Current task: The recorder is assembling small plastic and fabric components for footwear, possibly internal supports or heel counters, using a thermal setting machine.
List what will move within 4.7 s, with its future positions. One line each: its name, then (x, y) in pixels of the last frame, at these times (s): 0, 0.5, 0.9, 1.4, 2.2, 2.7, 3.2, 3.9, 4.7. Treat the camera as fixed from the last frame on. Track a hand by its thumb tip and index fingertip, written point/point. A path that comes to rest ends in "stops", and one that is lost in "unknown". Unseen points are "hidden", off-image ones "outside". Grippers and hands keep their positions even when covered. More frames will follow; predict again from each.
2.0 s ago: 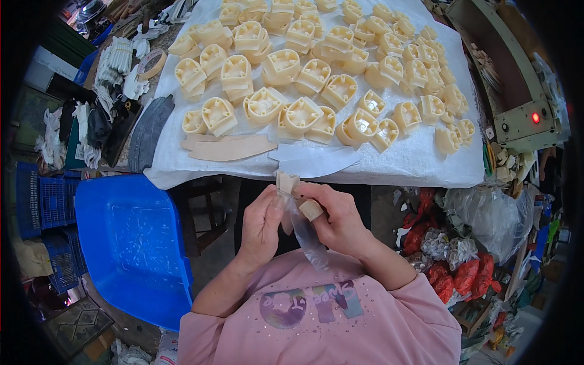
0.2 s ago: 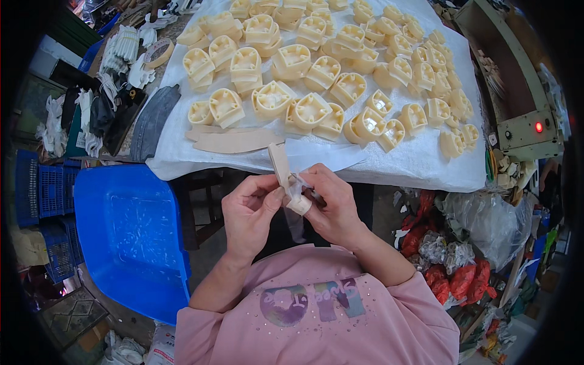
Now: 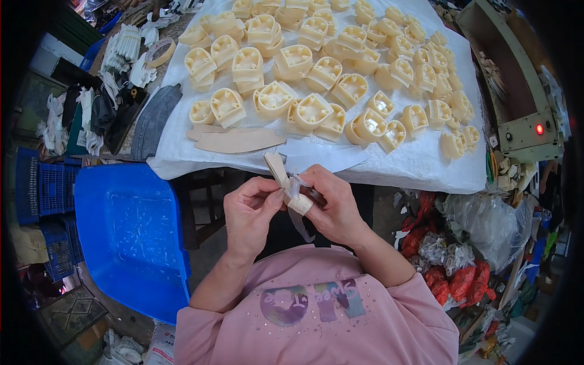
bundle of beige fabric strips: (280, 175) (289, 183) (292, 184) (284, 182) (177, 138) (238, 140) (242, 149) (242, 144) (240, 139)
wooden-handled knife: (315, 194) (318, 188) (306, 180) (301, 167) (296, 135) (292, 111) hidden hidden (372, 147)
clear plastic film strip: (295, 193) (300, 204) (305, 219) (294, 217) (368, 134) (288, 105) (265, 187) (344, 165) (360, 183)
left hand: (281, 191)/(282, 183) (287, 193)/(288, 190) (285, 194)/(288, 191) (274, 187)/(278, 186) (188, 153)/(180, 146) (226, 161)/(226, 138) (223, 158)/(249, 136) (219, 135)/(228, 120) (207, 135)/(196, 116)
right hand: (293, 201)/(293, 183) (299, 196)/(293, 187) (296, 198)/(295, 186) (295, 191)/(295, 183) (341, 133)/(352, 122) (286, 127)/(282, 101) (265, 178)/(259, 161) (338, 139)/(342, 140) (355, 155)/(356, 147)

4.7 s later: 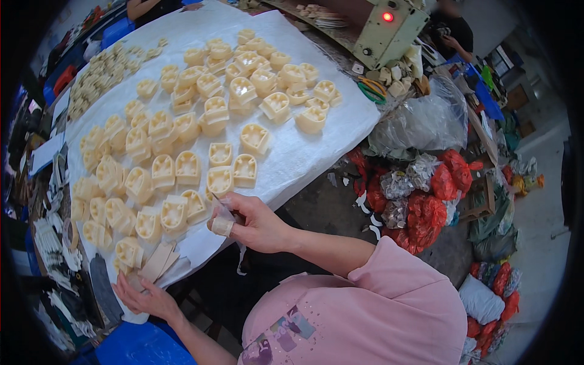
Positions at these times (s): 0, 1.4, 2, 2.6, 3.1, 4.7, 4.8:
bundle of white fabric strips: hidden (100, 283) (117, 287) (216, 254) (227, 263) (215, 277) (204, 276)
wooden-handled knife: (224, 206) (272, 194) (243, 222) (215, 249) (220, 247) hidden hidden
clear plastic film strip: (237, 239) (275, 201) (243, 256) (228, 229) (227, 225) hidden hidden
clear plastic film strip: hidden hidden hidden hidden hidden (275, 284) (279, 270)
left hand: (137, 279)/(120, 273) (104, 291)/(101, 294) (124, 296)/(111, 284) (224, 264)/(221, 249) (218, 261)/(222, 248) (190, 268)/(204, 260) (179, 269)/(192, 259)
right hand: (214, 226)/(213, 217) (258, 209)/(266, 205) (247, 249)/(218, 238) (246, 254)/(219, 249) (245, 252)/(220, 246) (312, 272)/(291, 276) (320, 262)/(301, 266)

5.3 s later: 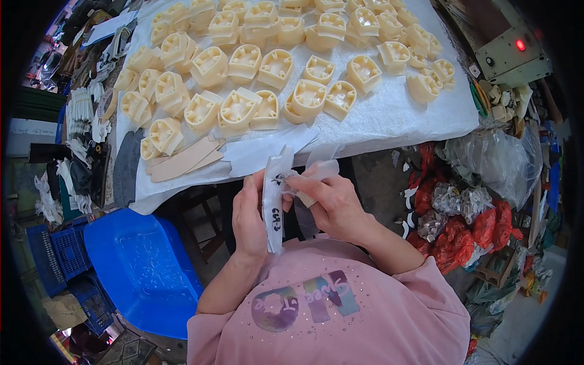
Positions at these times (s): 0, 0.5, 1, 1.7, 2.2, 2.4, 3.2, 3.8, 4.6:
bundle of white fabric strips: (275, 196) (279, 194) (284, 201) (375, 206) (368, 226) (358, 222) (314, 172) (304, 179) (311, 188)
wooden-handled knife: hidden hidden hidden hidden (386, 195) (391, 181) hidden hidden (332, 181)
clear plastic film strip: (319, 169) (320, 162) (323, 231) (407, 166) (410, 200) (389, 207) hidden hidden hidden
left hand: (262, 178)/(280, 168) (271, 181)/(289, 172) (276, 180)/(293, 172) (361, 208)/(362, 206) (368, 224)/(369, 233) (371, 208)/(377, 216) (310, 175)/(300, 156) (304, 187)/(303, 184) (308, 192)/(306, 194)
right hand: (308, 198)/(289, 183) (309, 199)/(292, 182) (308, 200)/(295, 179) (427, 188)/(429, 178) (407, 217)/(410, 208) (403, 211)/(406, 194) (321, 192)/(322, 181) (311, 196)/(312, 179) (316, 198)/(318, 191)

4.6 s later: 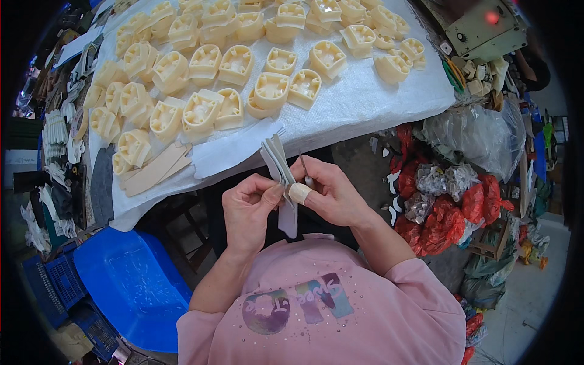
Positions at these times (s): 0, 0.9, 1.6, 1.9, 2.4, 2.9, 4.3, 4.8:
bundle of white fabric strips: (284, 182) (282, 184) (281, 181) (280, 182) (284, 185) (274, 165) (196, 138) (235, 141)
left hand: (281, 187)/(280, 189) (274, 183)/(274, 182) (280, 187)/(277, 184) (280, 187)/(277, 184) (278, 187)/(276, 186) (266, 184)/(270, 176) (177, 156)/(174, 125) (239, 163)/(243, 133)
right hand: (291, 192)/(292, 185) (294, 187)/(289, 185) (290, 192)/(295, 184) (292, 192)/(296, 185) (292, 190)/(294, 184) (276, 200)/(282, 175) (361, 119)/(366, 105) (319, 109)/(308, 90)

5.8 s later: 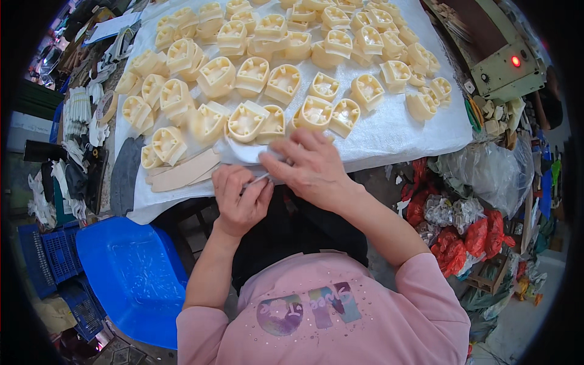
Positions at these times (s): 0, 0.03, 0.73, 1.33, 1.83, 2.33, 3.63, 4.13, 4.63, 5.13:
bundle of white fabric strips: (251, 157) (252, 161) (265, 154) (287, 153) stops
wooden-handled knife: hidden hidden (302, 179) (415, 127) (460, 107) hidden (454, 101) stops
left hand: (270, 184)/(263, 183) (268, 187)/(260, 189) (271, 176)/(274, 155) (271, 182)/(274, 154) (263, 185)/(258, 160) (221, 187)/(220, 163) (205, 197)/(200, 189) (206, 195)/(202, 184) (194, 203)/(193, 194) (199, 200)/(197, 188)
right hand: (285, 172)/(271, 158) (283, 177)/(268, 165) (310, 166)/(291, 154) (349, 158)/(338, 134) (456, 114)/(461, 100) (466, 109)/(468, 98) (214, 164)/(205, 163) (211, 173)/(202, 170) (208, 175)/(206, 171) (211, 171)/(205, 167)

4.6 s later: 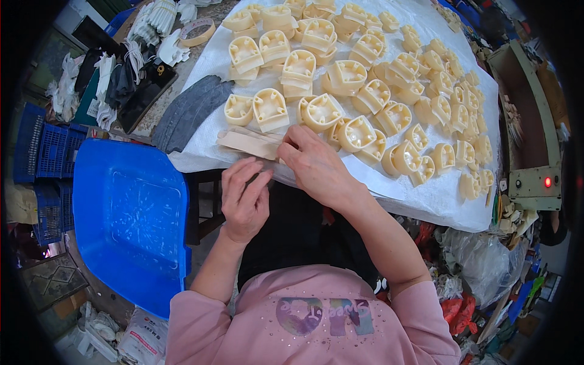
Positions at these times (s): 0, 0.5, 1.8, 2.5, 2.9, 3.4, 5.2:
single curved beige fabric strip: hidden (261, 137) (293, 166) (318, 166) (331, 173) (349, 186) (360, 193)
cream plastic heel block: (406, 157) (406, 157) (406, 157) (402, 157) (442, 191) (444, 208) (381, 211)
left hand: (258, 181)/(268, 173) (266, 181)/(278, 170) (295, 183)/(325, 172) (322, 165)/(329, 148) (324, 168)/(343, 160) (338, 178)/(352, 167) (346, 194)/(357, 178)
right hand: (290, 162)/(290, 158) (294, 160)/(291, 153) (341, 205)/(354, 204) (400, 169)/(406, 142) (430, 206)/(447, 182) (439, 212)/(451, 206) (383, 219)/(398, 207)

